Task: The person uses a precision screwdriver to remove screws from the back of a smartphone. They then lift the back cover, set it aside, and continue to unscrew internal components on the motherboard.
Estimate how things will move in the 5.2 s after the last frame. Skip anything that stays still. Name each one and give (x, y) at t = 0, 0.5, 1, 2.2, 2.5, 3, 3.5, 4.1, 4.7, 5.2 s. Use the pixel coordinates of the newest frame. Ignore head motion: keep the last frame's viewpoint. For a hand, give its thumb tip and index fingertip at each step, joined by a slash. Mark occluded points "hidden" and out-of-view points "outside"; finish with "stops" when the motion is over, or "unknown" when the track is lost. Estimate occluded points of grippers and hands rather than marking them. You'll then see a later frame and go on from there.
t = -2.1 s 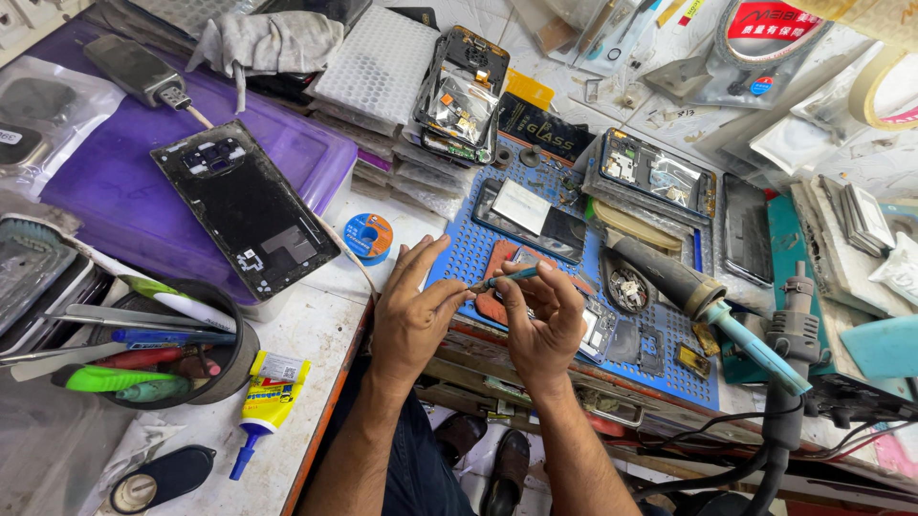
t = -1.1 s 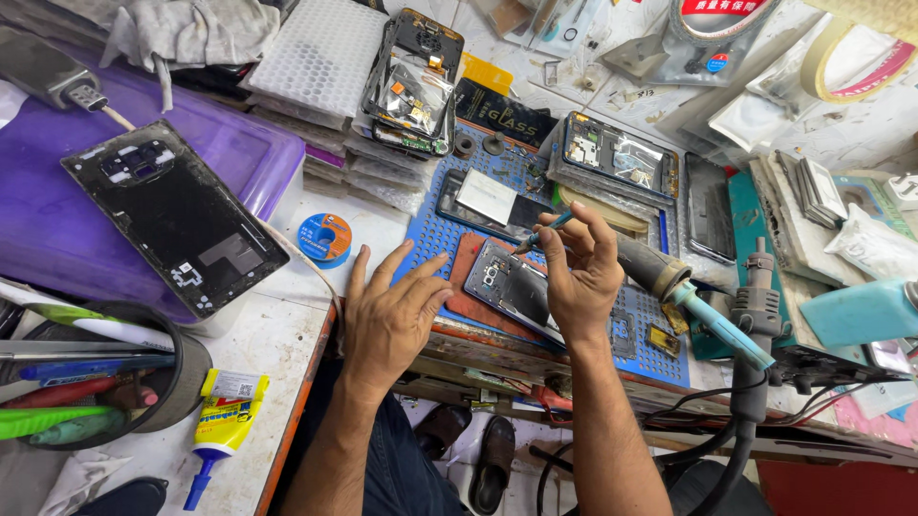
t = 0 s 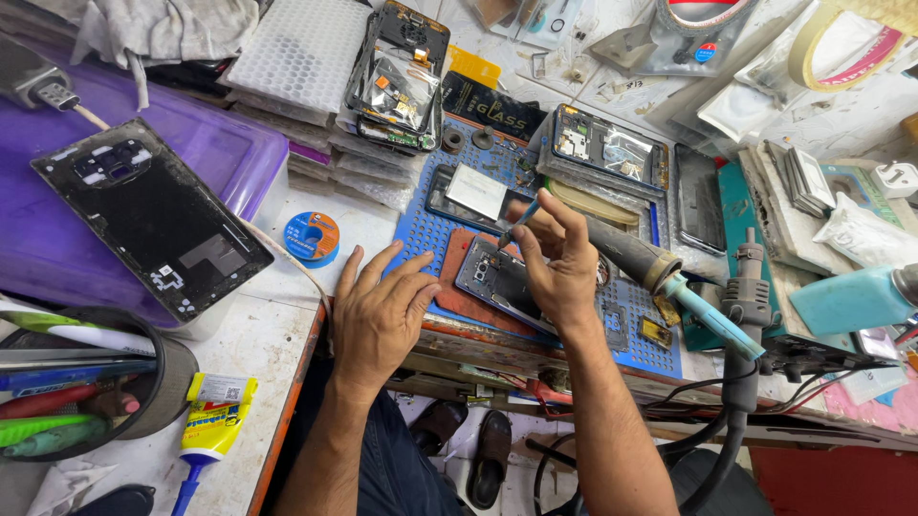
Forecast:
blue precision screwdriver: (522, 219) (523, 221) (499, 246) (565, 255) (542, 274) (538, 276) (532, 275) (519, 267) (534, 278) (524, 277)
left hand: (438, 287)/(429, 281) (437, 288)/(430, 280) (470, 311)/(467, 302) (485, 280)/(478, 270) (489, 289)/(473, 281) (489, 290)/(469, 287) (490, 292)/(471, 285) (487, 290)/(477, 282) (492, 298)/(471, 288) (490, 295)/(471, 288)
right hand: (519, 231)/(550, 197) (513, 233)/(542, 195) (512, 255)/(500, 236) (559, 263)/(588, 243) (534, 283)/(587, 266) (528, 286)/(576, 271) (525, 285)/(575, 266) (513, 279)/(554, 259) (530, 287)/(581, 266) (517, 289)/(562, 273)

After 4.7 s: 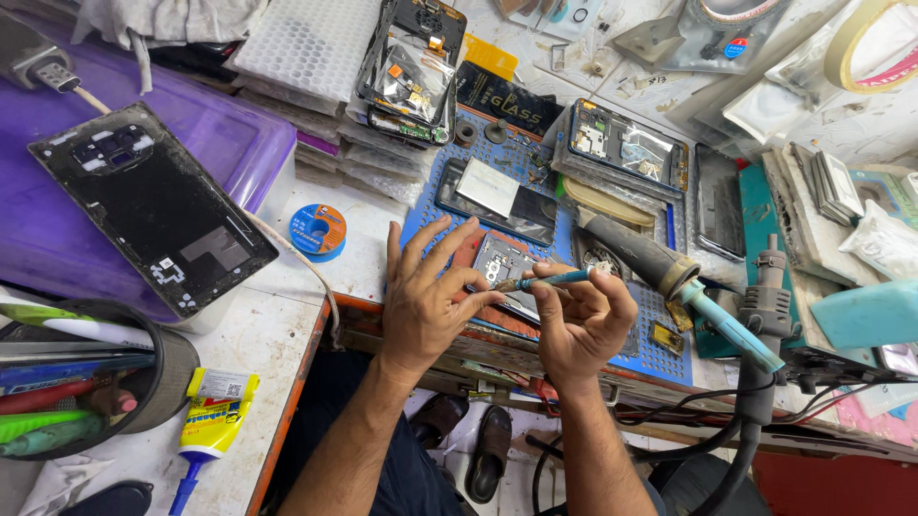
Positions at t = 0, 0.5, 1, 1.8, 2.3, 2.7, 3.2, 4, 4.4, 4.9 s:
blue precision screwdriver: (546, 281) (536, 280) (573, 232) (559, 230) (557, 225) (563, 235) (552, 233) (552, 235) (624, 243) (553, 277)
left hand: (501, 300)/(479, 288) (499, 296)/(480, 288) (491, 278)/(487, 263) (489, 276)/(482, 266) (490, 277)/(484, 269) (490, 277)/(484, 267) (490, 276)/(484, 266) (489, 277)/(484, 266) (495, 284)/(479, 275) (497, 296)/(475, 287)
right hand: (541, 290)/(596, 272) (528, 291)/(576, 277) (566, 242)/(608, 213) (547, 233)/(588, 201) (544, 239)/(586, 202) (551, 234)/(591, 205) (546, 242)/(579, 211) (544, 240)/(582, 206) (610, 248)/(675, 235) (544, 288)/(597, 261)

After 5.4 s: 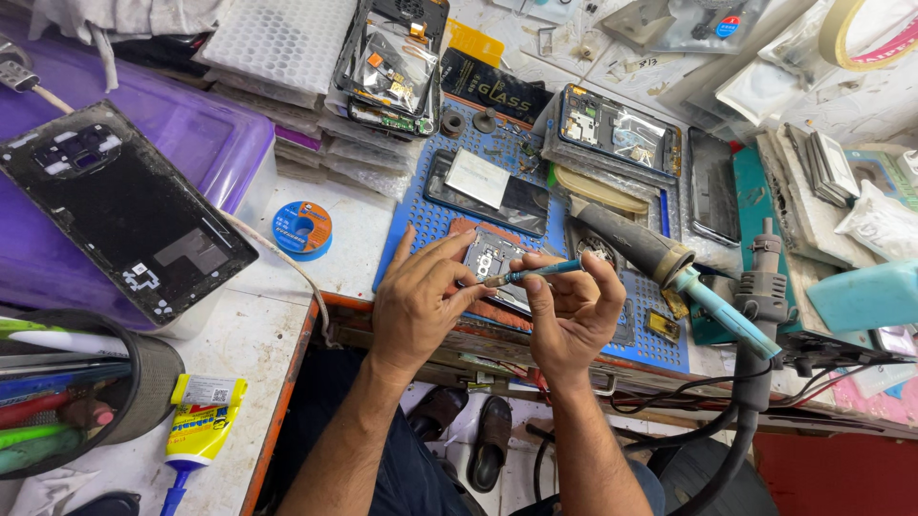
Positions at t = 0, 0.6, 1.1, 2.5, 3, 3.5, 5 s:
blue precision screwdriver: (536, 272) (544, 250) (541, 226) (538, 222) (535, 222) (541, 234) (508, 248)
left hand: (491, 290)/(467, 283) (499, 307)/(474, 240) (502, 309)/(470, 230) (502, 308)/(472, 233) (501, 307)/(471, 232) (502, 306)/(467, 221) (455, 273)/(440, 236)
right hand: (531, 283)/(584, 253) (538, 262)/(585, 232) (538, 235)/(575, 198) (536, 232)/(574, 193) (525, 232)/(570, 194) (522, 230)/(568, 198) (509, 257)/(560, 225)

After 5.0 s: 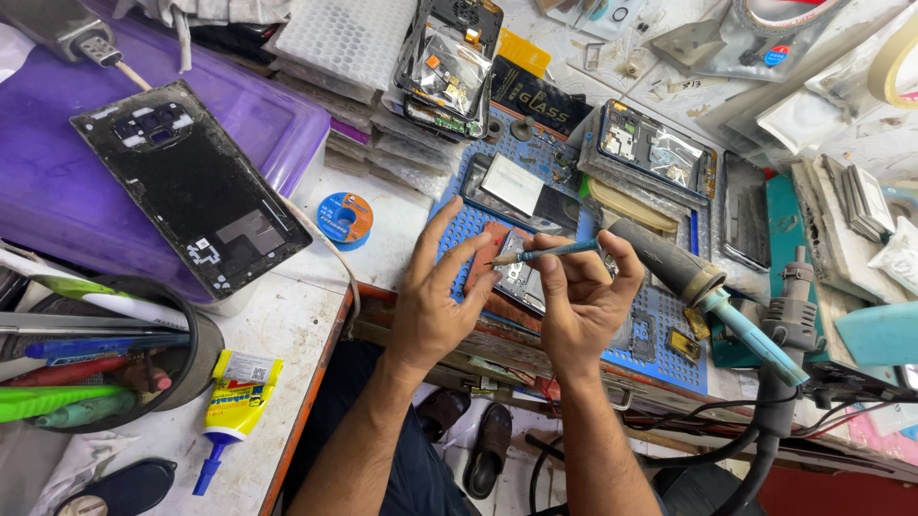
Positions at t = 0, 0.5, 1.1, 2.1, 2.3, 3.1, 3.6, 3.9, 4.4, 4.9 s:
blue precision screwdriver: (548, 252) (556, 267) (560, 277) (563, 212) (560, 210) (550, 201) (554, 206) (556, 215) (553, 209) (628, 217)
left hand: (492, 273)/(483, 235) (508, 279)/(483, 270) (510, 286)/(484, 276) (529, 314)/(496, 245) (527, 309)/(497, 252) stops
right hand: (548, 262)/(603, 234) (555, 277)/(611, 256) (555, 285)/(611, 265) (564, 220)/(605, 184) (560, 217)/(601, 183) (544, 207)/(587, 170) (545, 210)/(589, 181) (547, 212)/(586, 183) (530, 220)/(580, 188) (622, 224)/(681, 195)

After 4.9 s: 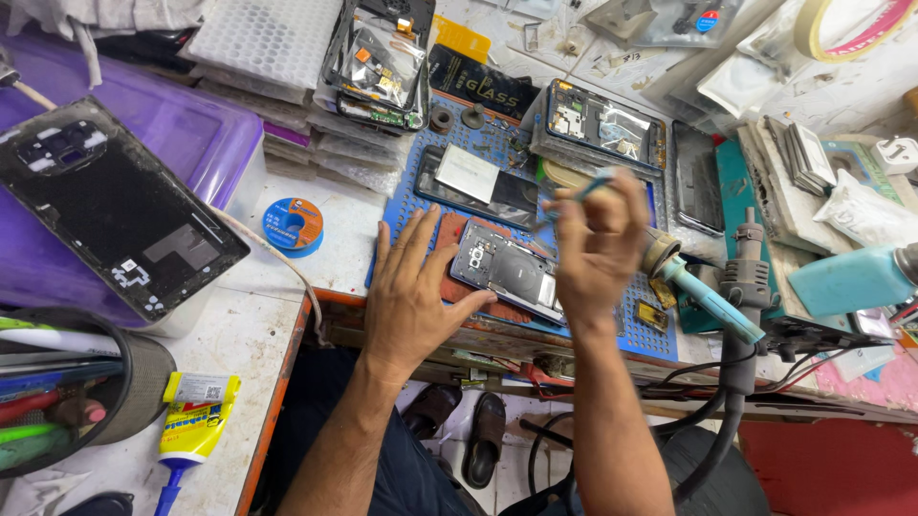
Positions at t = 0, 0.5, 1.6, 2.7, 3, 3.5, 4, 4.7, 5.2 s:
blue precision screwdriver: (574, 199) (607, 279) (685, 466) hidden hidden hidden (511, 413) (611, 335) (602, 326)
red power cable with plug: hidden hidden hidden hidden hidden hidden (494, 396) (598, 318) (586, 310)
left hand: (492, 297)/(456, 245) (490, 292)/(454, 230) (482, 341)/(453, 317) (498, 465)/(489, 432) (503, 472)/(493, 441) (497, 473)/(491, 440) (496, 429)/(496, 417) (495, 315)/(460, 239) (491, 310)/(453, 235)
right hand: (569, 206)/(620, 172) (596, 289)/(600, 264) (673, 449)/(672, 439) (505, 413)/(513, 403) (544, 336)/(544, 330) (530, 334)/(547, 332) (501, 404)/(503, 389) (598, 323)/(601, 309) (584, 320)/(588, 307)

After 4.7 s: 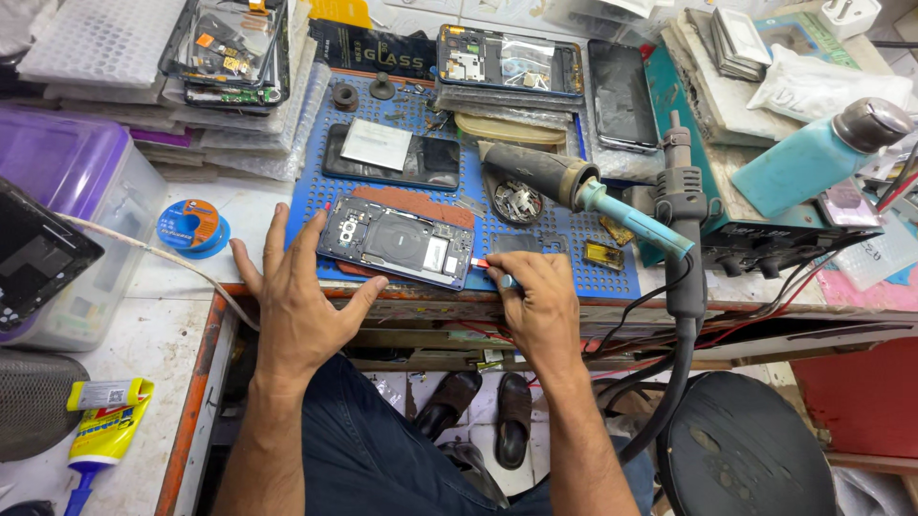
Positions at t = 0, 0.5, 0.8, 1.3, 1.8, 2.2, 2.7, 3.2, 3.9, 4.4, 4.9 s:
blue precision screwdriver: (508, 280) (502, 273) (502, 268) (522, 257) (314, 220) (324, 210) (355, 214) (349, 226) (380, 221) (317, 234) (362, 218)
red power cable with plug: (482, 264) (472, 259) (473, 258) (457, 270) stops
left hand: (383, 283)/(319, 213) (383, 279)/(314, 211) (384, 280)/(315, 211) (291, 264)/(221, 207) (223, 252)/(213, 202) (247, 250)/(222, 205) (292, 253)/(272, 237) (297, 257)/(276, 255) (235, 286)/(257, 244) (204, 258)/(214, 208) (301, 263)/(280, 236)
right hand: (493, 270)/(491, 255) (483, 271)/(481, 256) (483, 269)/(481, 252) (513, 273)/(512, 234) (331, 226)/(353, 195) (340, 210)/(365, 185) (373, 213)/(403, 188) (368, 223)/(396, 201) (396, 217)/(431, 197) (334, 235)/(351, 209) (381, 214)/(410, 190)

